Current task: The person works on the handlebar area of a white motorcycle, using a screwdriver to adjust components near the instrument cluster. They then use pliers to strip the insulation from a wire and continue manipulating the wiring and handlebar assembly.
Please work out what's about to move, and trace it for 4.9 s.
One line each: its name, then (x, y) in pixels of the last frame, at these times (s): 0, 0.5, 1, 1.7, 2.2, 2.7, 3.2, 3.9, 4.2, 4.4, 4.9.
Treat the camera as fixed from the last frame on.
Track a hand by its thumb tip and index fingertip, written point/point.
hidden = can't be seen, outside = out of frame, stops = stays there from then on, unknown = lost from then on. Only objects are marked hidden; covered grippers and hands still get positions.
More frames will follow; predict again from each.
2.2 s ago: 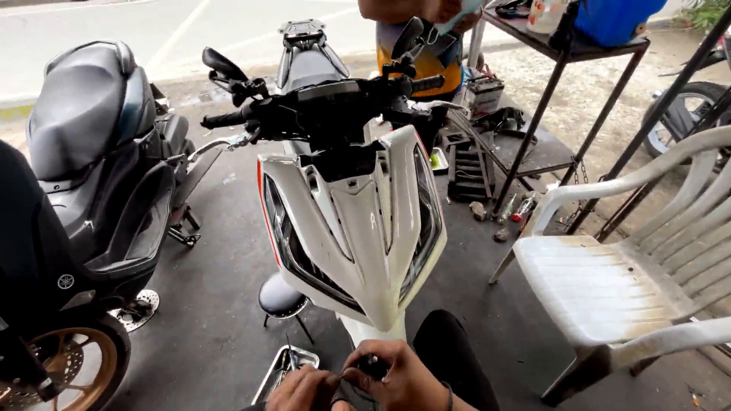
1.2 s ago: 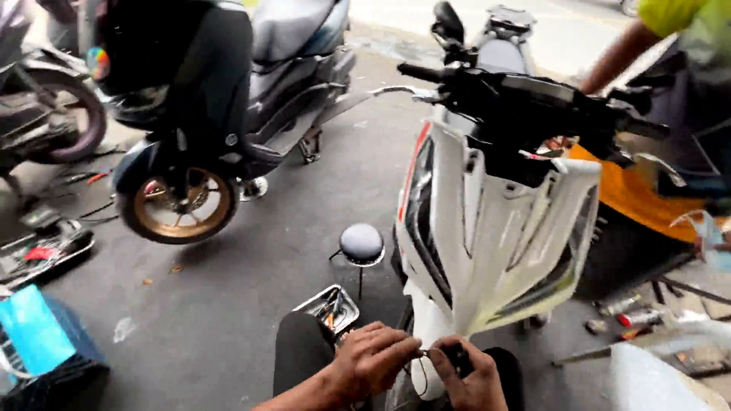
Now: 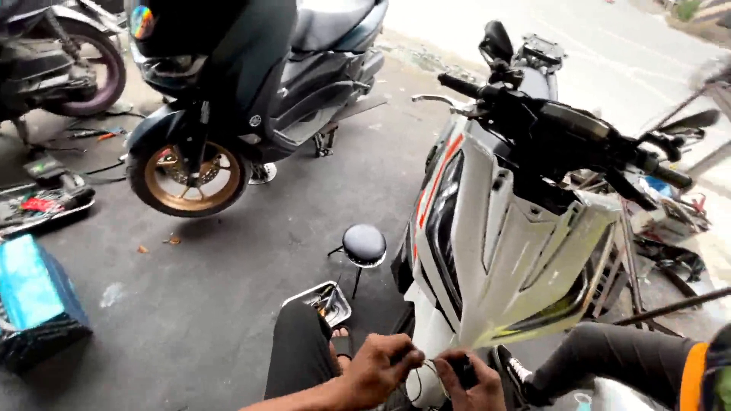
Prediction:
yellow-handled pliers: (461, 371) (455, 384) (512, 378) (562, 256) (582, 208) (566, 203) (542, 213) (524, 241) (519, 228) (508, 236) (525, 223)
thin black wire: (420, 377) (418, 377) (444, 374) (520, 284) (558, 195) (543, 202) (525, 221) (495, 245) (516, 229) (511, 234) (534, 218)
left hand: (425, 356)/(418, 367) (418, 382)/(410, 340) (344, 331)/(335, 317) (497, 196)/(496, 195) (523, 175)/(514, 182) (534, 171)/(531, 172) (524, 184)/(527, 181) (517, 185)/(516, 185) (528, 173)/(530, 172) (528, 177)/(530, 176) (551, 166)/(548, 168)
right hand: (438, 361)/(440, 368) (437, 368)/(437, 375) (500, 362)/(492, 368) (551, 242)/(544, 240) (570, 192)/(562, 198) (563, 182)/(566, 188) (540, 182)/(542, 184) (517, 201)/(504, 209) (516, 199)/(512, 206) (504, 206)/(501, 214) (522, 195)/(513, 199)

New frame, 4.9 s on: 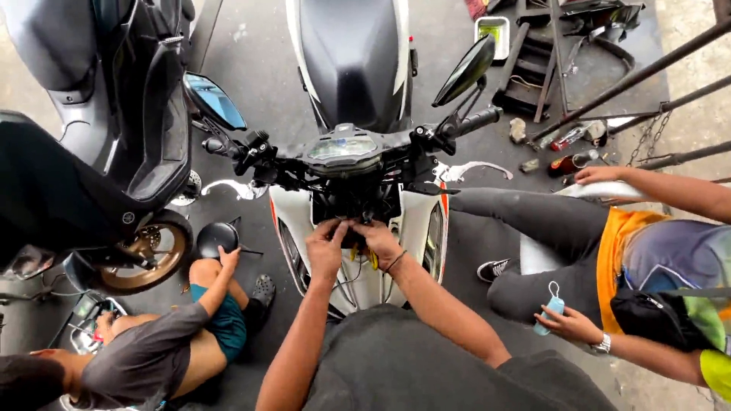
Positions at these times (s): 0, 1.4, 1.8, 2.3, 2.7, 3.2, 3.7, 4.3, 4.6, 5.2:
yellow-handled pliers: (362, 248) hidden hidden hidden hidden hidden hidden hidden (393, 264) (350, 282)
left hand: (343, 221)/(343, 219) (347, 213)/(352, 211) (352, 213)/(354, 212) (347, 211)/(352, 209) (348, 212)/(351, 210) (348, 211)/(354, 207) (346, 210)/(355, 204) (345, 213)/(352, 205) (349, 212)/(350, 208) (332, 240)/(334, 232)
right hand: (350, 221)/(347, 222) (360, 231)/(371, 226) (359, 233)/(369, 227) (366, 229)/(369, 230) (364, 229)/(368, 232) (360, 229)/(365, 232) (355, 227)/(365, 231) (362, 227)/(370, 228) (388, 251)/(387, 253) (355, 277)/(355, 260)

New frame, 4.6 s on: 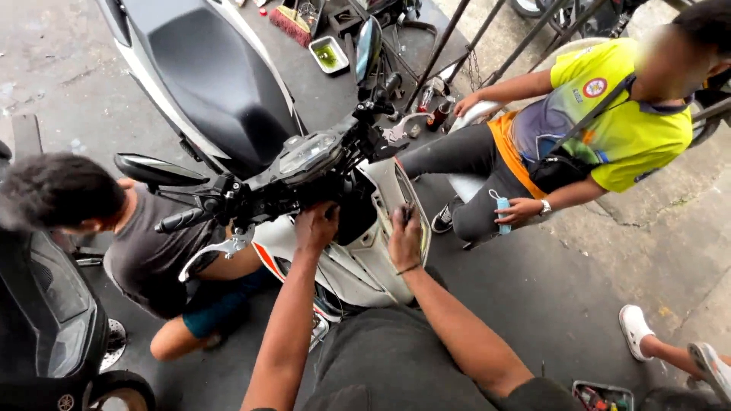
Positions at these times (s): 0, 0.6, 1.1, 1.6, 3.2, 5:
yellow-handled pliers: (405, 217) (384, 252) (391, 273) (467, 296) hidden hidden
left hand: (339, 207)/(337, 203) (347, 229)/(344, 223) (337, 276)/(347, 276) (356, 296)/(353, 311) unknown
right hand: (396, 208)/(393, 213) (387, 243)/(375, 234) (392, 257)/(379, 267) (460, 273)/(472, 293) unknown

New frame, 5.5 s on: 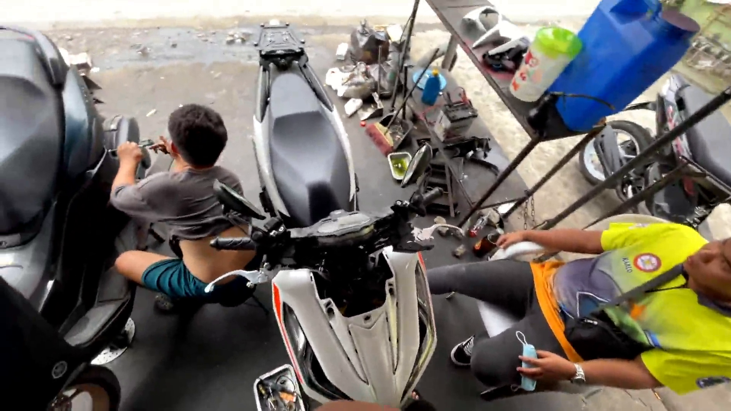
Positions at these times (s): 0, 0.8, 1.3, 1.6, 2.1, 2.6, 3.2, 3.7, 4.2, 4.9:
thin black wire: hidden hidden (414, 329) (397, 337) (396, 339) (397, 340) (397, 344) (396, 344) (396, 347) (390, 348)

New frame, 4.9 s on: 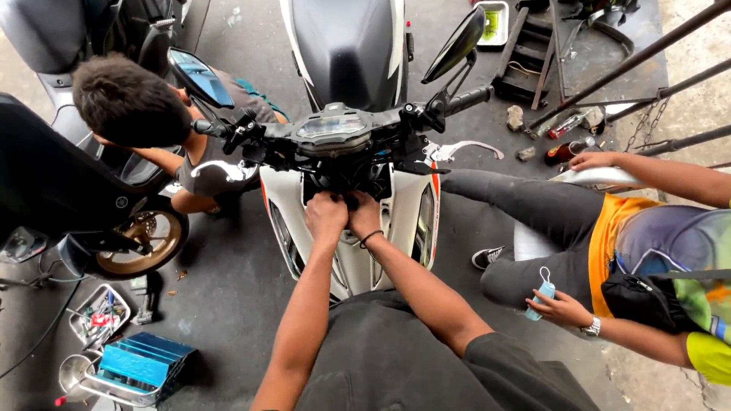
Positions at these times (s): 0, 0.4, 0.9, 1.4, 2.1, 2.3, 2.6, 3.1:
left hand: (337, 196)/(338, 204) (335, 197)/(338, 200) (339, 198)/(342, 197) (339, 197)/(342, 198) (348, 193)/(346, 193) (350, 191)/(346, 191) (341, 190)/(339, 190) (339, 191)/(335, 190)

